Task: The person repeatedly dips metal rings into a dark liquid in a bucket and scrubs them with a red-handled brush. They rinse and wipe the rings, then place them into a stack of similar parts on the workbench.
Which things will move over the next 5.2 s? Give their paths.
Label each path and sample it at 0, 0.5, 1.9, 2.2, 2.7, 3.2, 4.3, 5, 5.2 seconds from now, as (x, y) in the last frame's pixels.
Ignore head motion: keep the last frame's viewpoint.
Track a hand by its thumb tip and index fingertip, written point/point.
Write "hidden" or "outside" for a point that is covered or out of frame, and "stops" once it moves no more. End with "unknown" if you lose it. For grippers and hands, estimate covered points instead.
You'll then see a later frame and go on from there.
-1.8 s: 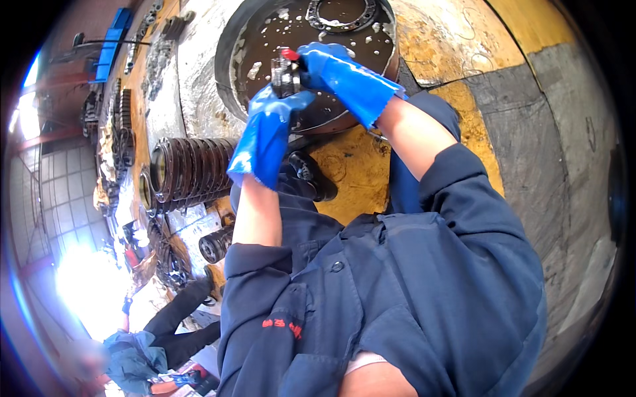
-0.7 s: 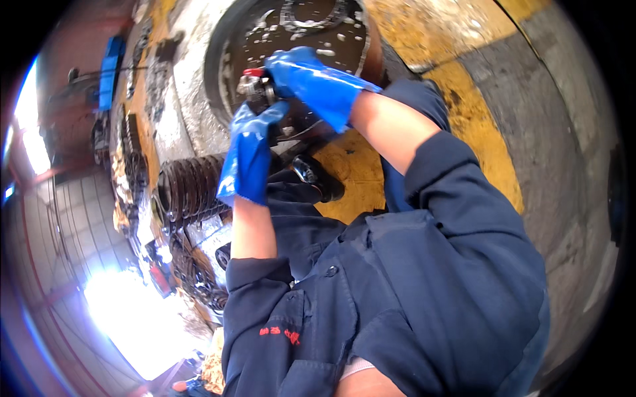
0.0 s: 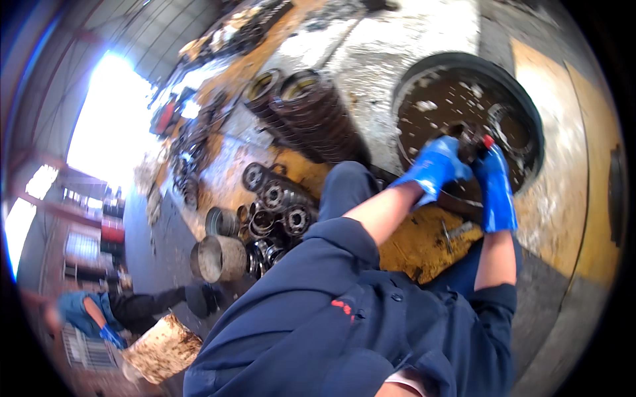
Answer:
red-handled brush: (483, 148) (493, 157) stops
right hand: (465, 151)/(467, 140) (471, 156)/(474, 148) (473, 157)/(474, 149) (473, 158)/(473, 149) (472, 158)/(473, 148) (471, 157)/(472, 149) (473, 158)/(475, 150) stops

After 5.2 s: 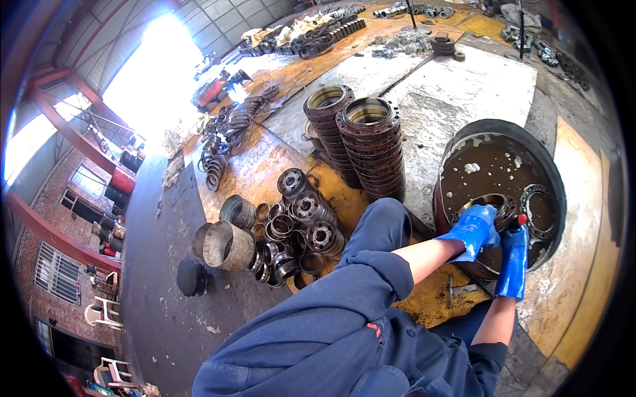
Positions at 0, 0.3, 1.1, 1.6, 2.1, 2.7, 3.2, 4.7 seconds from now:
red-handled brush: (518, 223) (518, 223) (518, 224) (518, 224) (517, 224) (518, 223) (517, 223) (502, 207)
left hand: (493, 243)/(488, 222) (493, 242)/(488, 222) (493, 241)/(488, 223) (494, 241)/(488, 222) (493, 241)/(488, 224) (493, 241)/(487, 224) (493, 241)/(488, 223) (488, 231)/(486, 223)

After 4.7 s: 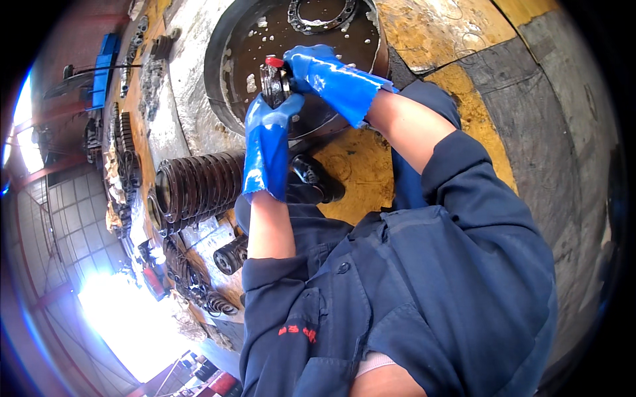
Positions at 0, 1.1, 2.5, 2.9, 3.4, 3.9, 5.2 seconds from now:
red-handled brush: (283, 67) (326, 75) (341, 90) (341, 90) (342, 90) (342, 89) (320, 77)
dark metal flange ring: (274, 85) (124, 187) (158, 210) (157, 208) (156, 208) (155, 208) (149, 213)
left hand: (292, 103)/(288, 98) (136, 197)/(130, 198) (175, 216)/(161, 214) (175, 218)/(159, 212) (176, 218)/(161, 211) (175, 217)/(162, 211) (204, 140)/(196, 133)
right hand: (292, 87)/(292, 73) (315, 82)/(314, 80) (333, 100)/(332, 95) (335, 99)/(333, 95) (336, 100)/(333, 95) (335, 99)/(333, 94) (325, 89)/(331, 85)

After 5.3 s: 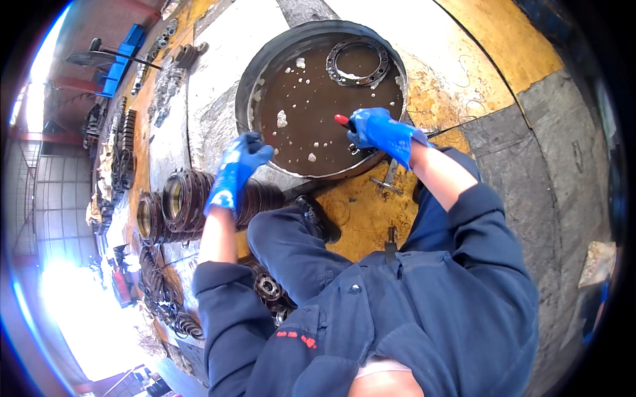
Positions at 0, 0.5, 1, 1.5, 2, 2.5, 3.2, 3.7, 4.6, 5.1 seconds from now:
red-handled brush: (352, 126) (341, 143) (338, 143) (342, 140) (325, 149) (348, 133) (349, 117) (343, 130) (321, 136) (313, 139)
dark metal flange ring: (358, 63) (358, 63) (358, 63) (358, 63) (348, 69) (328, 79) (298, 133) (304, 139) (308, 137) (300, 141)
left hand: (268, 149)/(254, 137) (311, 107)/(287, 94) (306, 105)/(295, 102) (326, 70)/(327, 74) (333, 79)/(331, 85) (306, 91)/(308, 86) (283, 136)/(273, 133) (292, 143)/(283, 141) (296, 147)/(287, 139) (284, 135)/(280, 140)
right hand: (354, 136)/(358, 132) (349, 149)/(350, 145) (346, 149)/(348, 148) (348, 144)/(349, 142) (340, 159)/(342, 155) (351, 143)/(355, 141) (347, 126)/(352, 124) (336, 131)/(337, 127) (317, 139)/(322, 134) (310, 147)/(307, 145)

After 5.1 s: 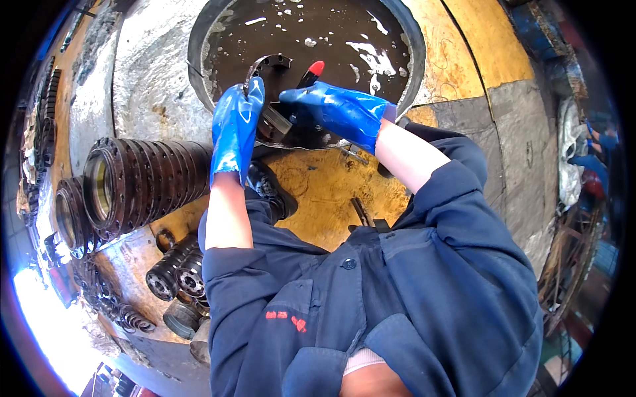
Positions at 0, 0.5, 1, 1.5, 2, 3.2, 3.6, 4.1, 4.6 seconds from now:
red-handled brush: (295, 96) (295, 90) (291, 100) (287, 91) (298, 90) (293, 102) (286, 96) (293, 91) (310, 81)
right hand: (291, 106)/(284, 103) (285, 87)/(278, 92) (293, 100)/(288, 94) (287, 94)/(274, 83) (288, 101)/(293, 100) (295, 102)/(289, 94) (285, 94)/(268, 86) (280, 100)/(287, 103) (300, 68)/(297, 77)

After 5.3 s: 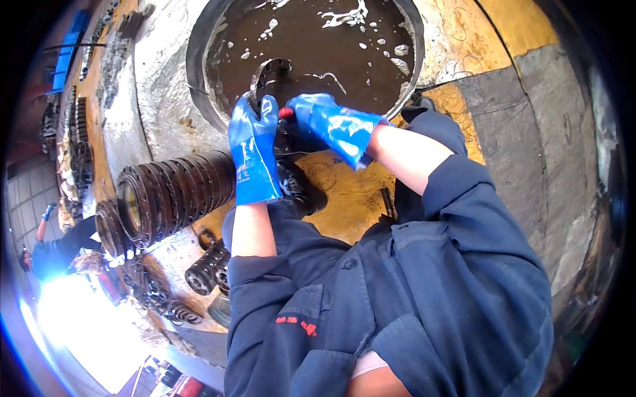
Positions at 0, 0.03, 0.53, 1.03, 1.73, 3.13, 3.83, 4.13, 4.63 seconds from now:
red-handled brush: (294, 117) (290, 112) (308, 88) (283, 108) (283, 103) (293, 81) (338, 77) (313, 96) (302, 92)
dark metal flange ring: (275, 101) (275, 101) (272, 104) (269, 102) (264, 107) (268, 105) (270, 103) (271, 103) (274, 105)
left hand: (272, 96)/(257, 95) (272, 96)/(256, 95) (275, 73)/(266, 88) (271, 102)/(259, 102) (262, 87)/(258, 92) (262, 91)/(256, 88) stops
right hand: (286, 124)/(291, 119) (282, 121)/(287, 119) (298, 87)/(285, 100) (280, 117)/(287, 120) (282, 116)/(286, 116) (278, 80)/(273, 68) (325, 80)/(331, 88) (295, 105)/(299, 111) (292, 88)/(269, 75)

